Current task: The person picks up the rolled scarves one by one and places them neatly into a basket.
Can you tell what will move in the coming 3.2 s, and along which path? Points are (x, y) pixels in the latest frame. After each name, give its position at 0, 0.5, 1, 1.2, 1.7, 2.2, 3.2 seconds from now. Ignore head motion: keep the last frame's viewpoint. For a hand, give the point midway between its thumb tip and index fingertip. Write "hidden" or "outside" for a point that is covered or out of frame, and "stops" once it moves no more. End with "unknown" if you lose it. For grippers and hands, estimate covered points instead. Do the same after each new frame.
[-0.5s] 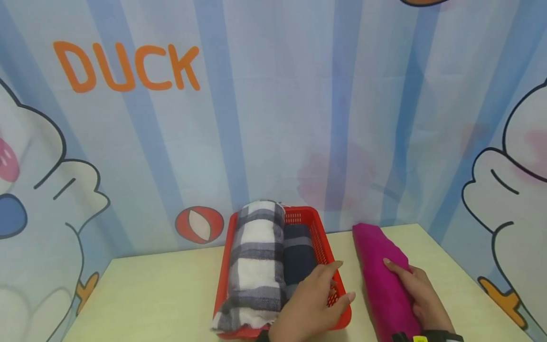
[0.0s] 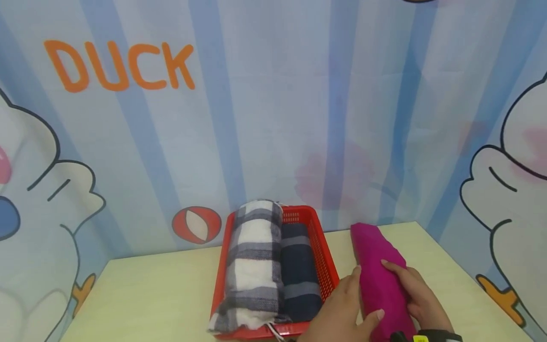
rolled magenta scarf: (382, 280) (380, 277) (379, 267) (381, 265) (376, 260) (365, 260) (350, 258)
left hand: (365, 280) (359, 273) (357, 271) (357, 270) (355, 268) (345, 264) (332, 265)
right hand: (373, 256) (376, 241) (376, 233) (379, 232) (373, 230) (364, 229) (350, 220)

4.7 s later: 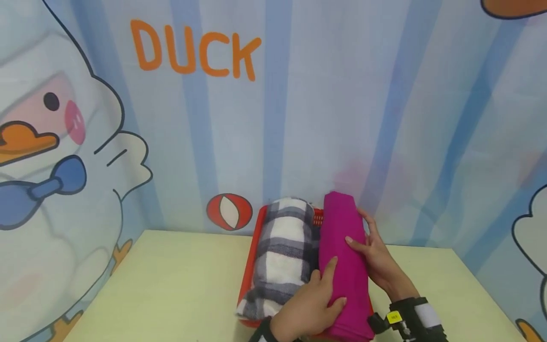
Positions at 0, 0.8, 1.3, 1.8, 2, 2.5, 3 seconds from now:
rolled magenta scarf: (344, 264) (333, 263) stops
left hand: (335, 270) (327, 269) (327, 274) (327, 283) (327, 287) stops
right hand: (345, 219) (329, 220) (326, 224) (323, 229) (323, 232) (321, 234) (321, 236)

